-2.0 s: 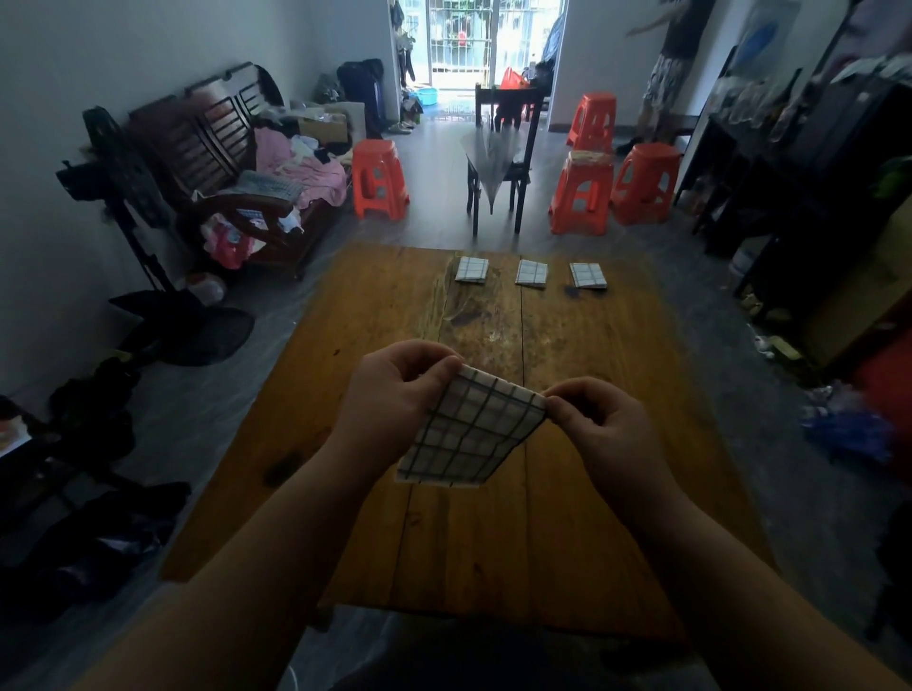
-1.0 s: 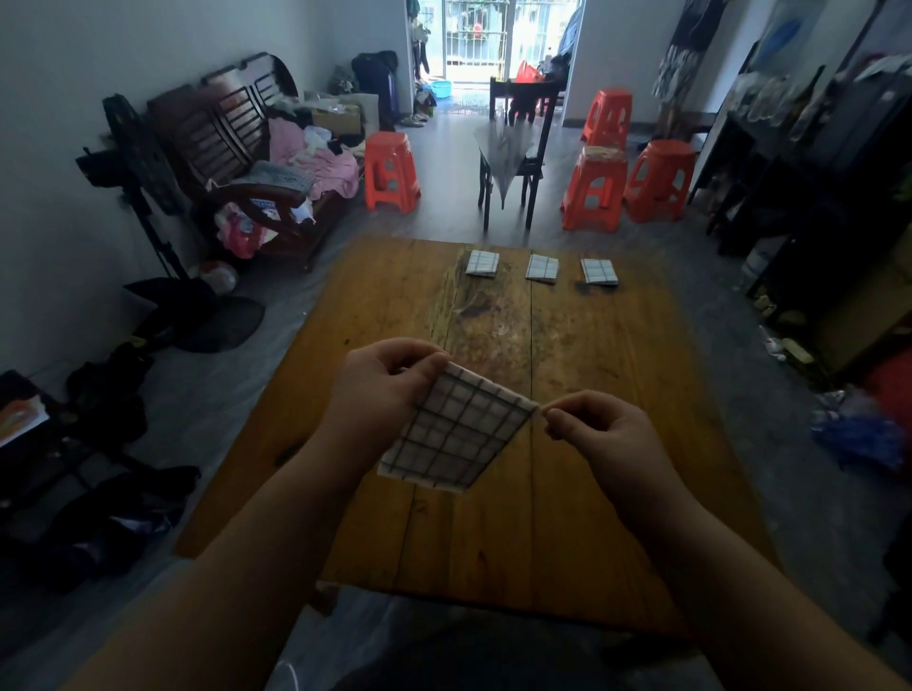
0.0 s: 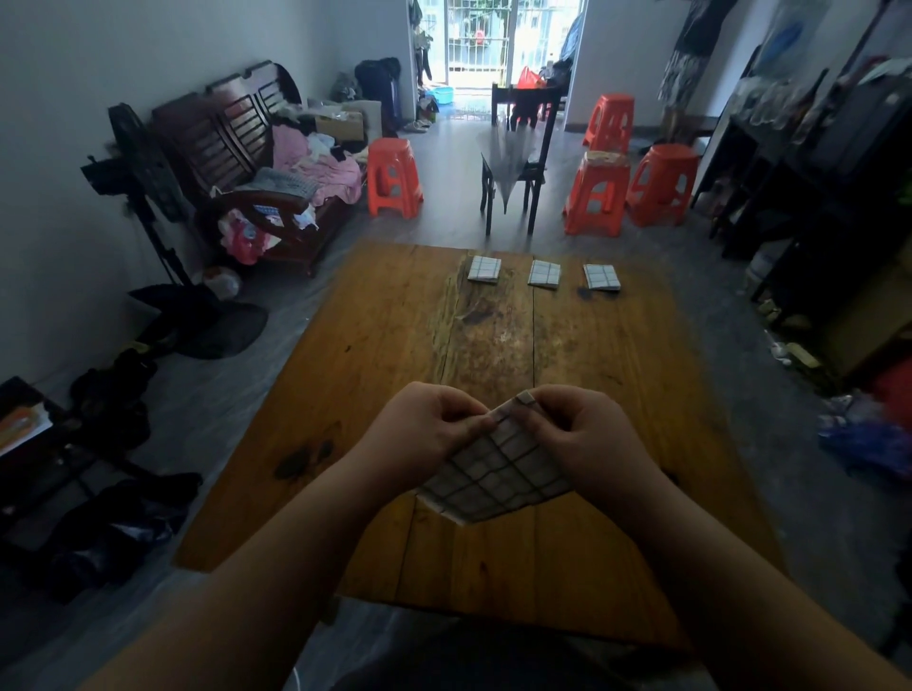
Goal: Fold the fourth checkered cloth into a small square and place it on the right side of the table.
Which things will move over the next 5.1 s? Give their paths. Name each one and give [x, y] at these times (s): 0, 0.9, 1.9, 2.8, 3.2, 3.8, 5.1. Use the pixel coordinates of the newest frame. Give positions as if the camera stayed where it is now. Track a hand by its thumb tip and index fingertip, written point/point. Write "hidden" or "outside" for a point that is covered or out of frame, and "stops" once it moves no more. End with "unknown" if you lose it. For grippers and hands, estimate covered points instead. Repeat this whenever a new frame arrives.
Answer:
white checkered cloth: [496, 467] [534, 447] [534, 467] [552, 483] [565, 482] [635, 511] [359, 622]
left hand: [490, 416]/[494, 421] [505, 420]/[515, 415] [500, 437]/[501, 434] [496, 438]/[522, 438] [523, 423]/[539, 432] [613, 454]/[626, 450] [339, 556]/[343, 565]
right hand: [517, 406]/[506, 418] [568, 383]/[553, 397] [549, 469]/[552, 443] [600, 456]/[575, 450] [623, 465]/[599, 463] [633, 457]/[628, 470] [341, 569]/[358, 589]

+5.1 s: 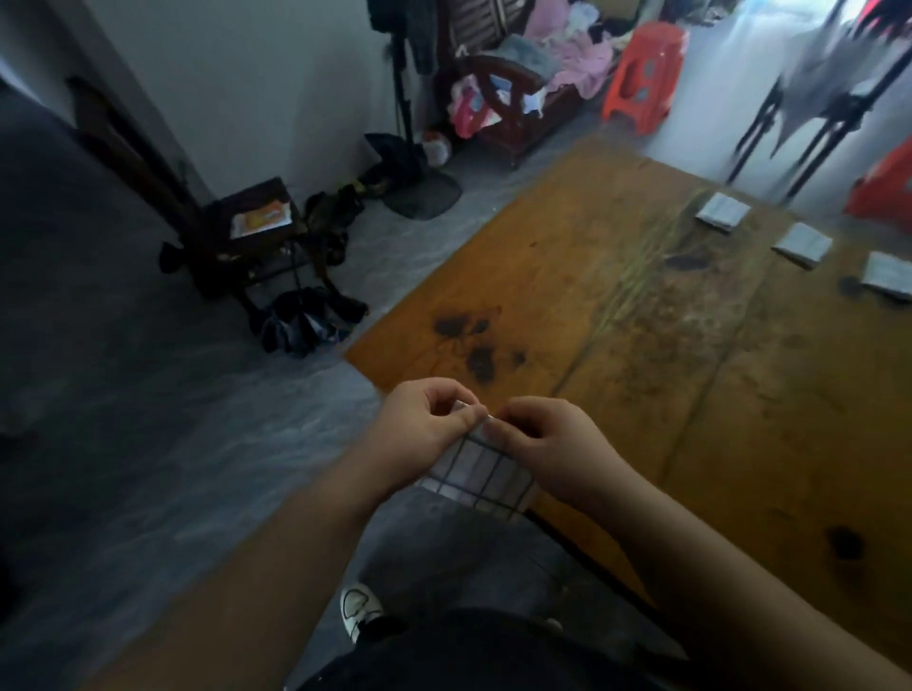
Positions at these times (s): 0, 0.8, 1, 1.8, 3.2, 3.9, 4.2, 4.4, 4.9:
white checkered cloth: [480, 469] outside outside [44, 147] [405, 11] outside outside outside [754, 17]
left hand: [484, 409]/[484, 418] outside outside [40, 166]/[55, 167] [400, 27]/[404, 34] [522, 3]/[524, 6] outside outside [745, 33]/[747, 35]
right hand: [481, 420]/[489, 444] outside outside [90, 162]/[83, 158] [418, 34]/[420, 34] [538, 11]/[541, 8] outside [634, 1]/outside [740, 46]/[745, 43]

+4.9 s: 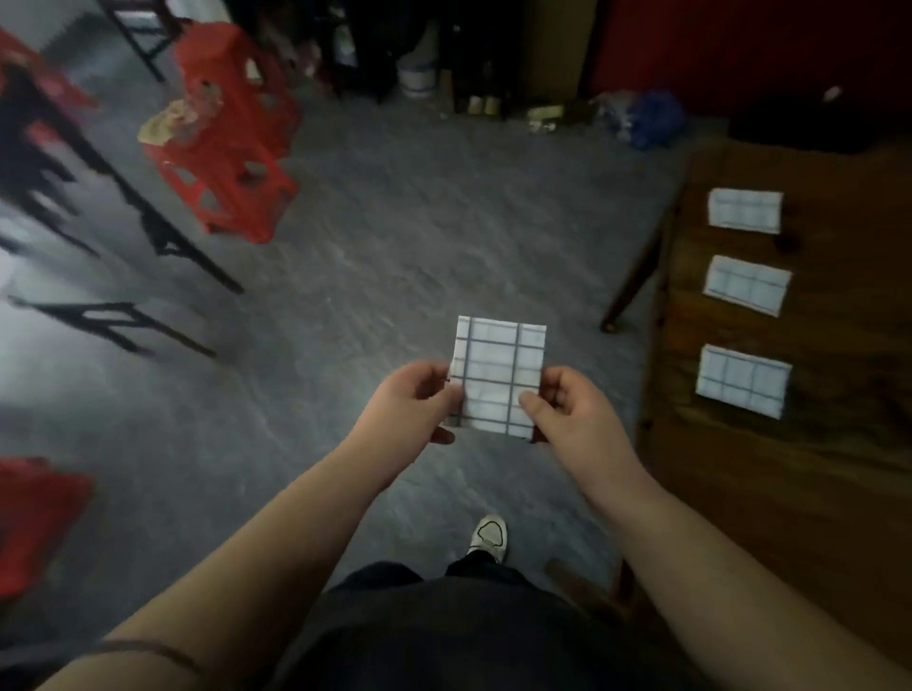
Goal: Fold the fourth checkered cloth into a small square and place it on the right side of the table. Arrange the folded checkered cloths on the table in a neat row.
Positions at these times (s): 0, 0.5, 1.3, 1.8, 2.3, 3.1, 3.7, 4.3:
white checkered cloth: [496, 376] [784, 399] [807, 562] [764, 538] [753, 538] [799, 542] stops
left hand: [457, 385]/[467, 381] [744, 366]/[743, 369] [793, 515]/[800, 520] [753, 507]/[763, 501] [708, 504]/[766, 516] [764, 503]/[811, 517] [748, 367]/[783, 379] [721, 353]/[767, 367]
right hand: [519, 393]/[522, 385] [807, 426]/[815, 419] [785, 585]/[805, 598] [749, 565]/[766, 570] [721, 544]/[759, 561] [768, 548]/[805, 565] [736, 399]/[773, 406] [709, 389]/[738, 399]

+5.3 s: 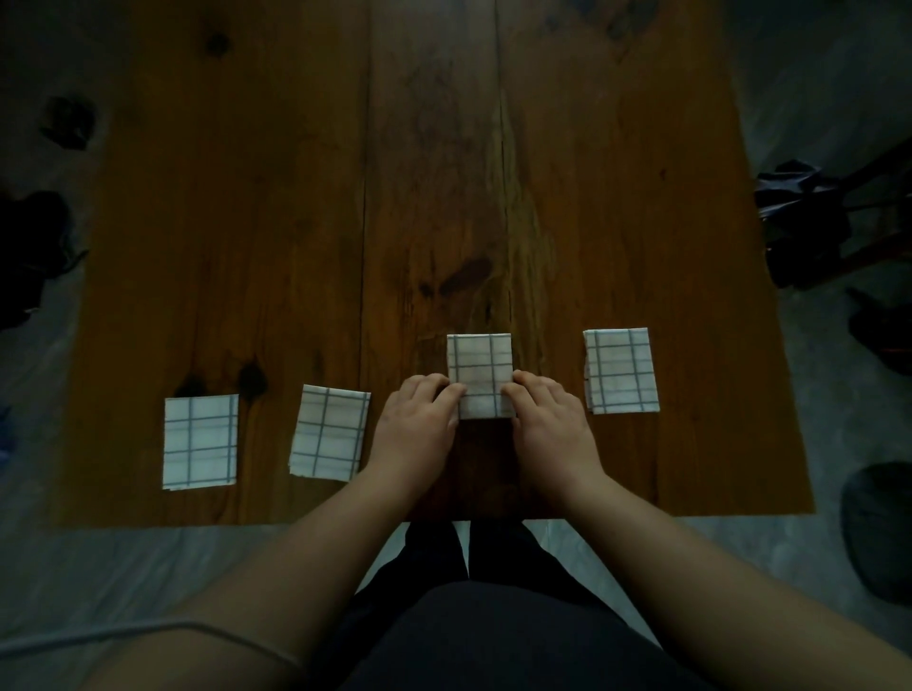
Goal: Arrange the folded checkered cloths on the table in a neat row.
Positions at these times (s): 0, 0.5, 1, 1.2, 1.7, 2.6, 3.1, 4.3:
white checkered cloth: [329, 432] [329, 432] [332, 433] [332, 432] [342, 402] [347, 378] stops
white checkered cloth: [201, 442] [201, 442] [201, 442] [201, 442] [201, 442] [201, 442] [197, 433] [226, 393]
left hand: [457, 414]/[457, 377] [456, 412]/[456, 369] [301, 461]/[306, 412] [281, 484]/[289, 429] [302, 436]/[312, 387] [316, 415]/[322, 369] [238, 450]/[246, 407] [172, 432]/[184, 390]
right hand: [509, 416]/[507, 380] [509, 417]/[509, 375] [370, 479]/[362, 433] [335, 494]/[340, 444] [351, 448]/[359, 409] [363, 420]/[368, 381] [261, 468]/[262, 423] [226, 439]/[228, 402]

